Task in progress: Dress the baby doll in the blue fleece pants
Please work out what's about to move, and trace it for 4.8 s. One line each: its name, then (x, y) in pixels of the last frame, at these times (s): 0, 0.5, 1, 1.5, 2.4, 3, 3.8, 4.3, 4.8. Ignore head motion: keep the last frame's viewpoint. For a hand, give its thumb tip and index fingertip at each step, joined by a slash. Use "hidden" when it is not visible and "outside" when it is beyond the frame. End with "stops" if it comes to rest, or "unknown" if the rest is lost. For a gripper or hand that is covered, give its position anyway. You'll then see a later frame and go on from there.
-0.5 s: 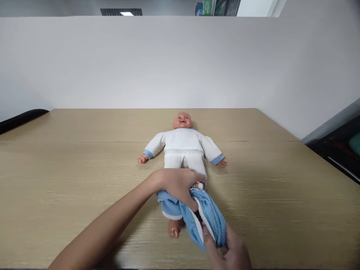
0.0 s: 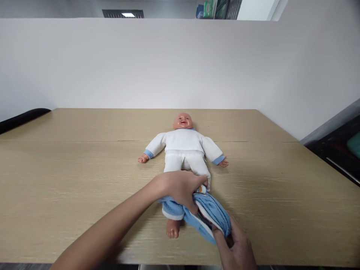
blue fleece pants with elephant: (201, 210) (205, 201) (201, 194) (191, 195) (191, 189) (192, 190) (190, 176) stops
left hand: (196, 216)/(205, 190) (199, 211)/(206, 180) (195, 202)/(193, 196) (176, 199)/(176, 183) (168, 180)/(170, 176) unknown
right hand: (214, 225)/(213, 211) (214, 211)/(221, 194) (217, 203)/(212, 191) (217, 191)/(216, 189) (209, 173)/(206, 170) (207, 168)/(204, 168) (207, 152)/(207, 155) (205, 152)/(207, 158) (206, 149)/(201, 149)

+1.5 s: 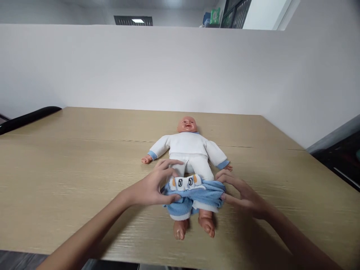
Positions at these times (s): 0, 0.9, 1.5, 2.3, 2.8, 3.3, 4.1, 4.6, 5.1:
blue fleece pants with elephant: (193, 197) (193, 192) (194, 192) (192, 179) (193, 177) (192, 179) stops
left hand: (179, 200)/(180, 184) (171, 182)/(173, 177) unknown
right hand: (220, 195)/(218, 193) (212, 176)/(209, 174) (210, 171)/(207, 171) (210, 155)/(211, 159) (209, 156)/(210, 162) (210, 153)/(205, 152) (211, 167)/(206, 161) (212, 162)/(215, 166) (216, 161)/(217, 165)

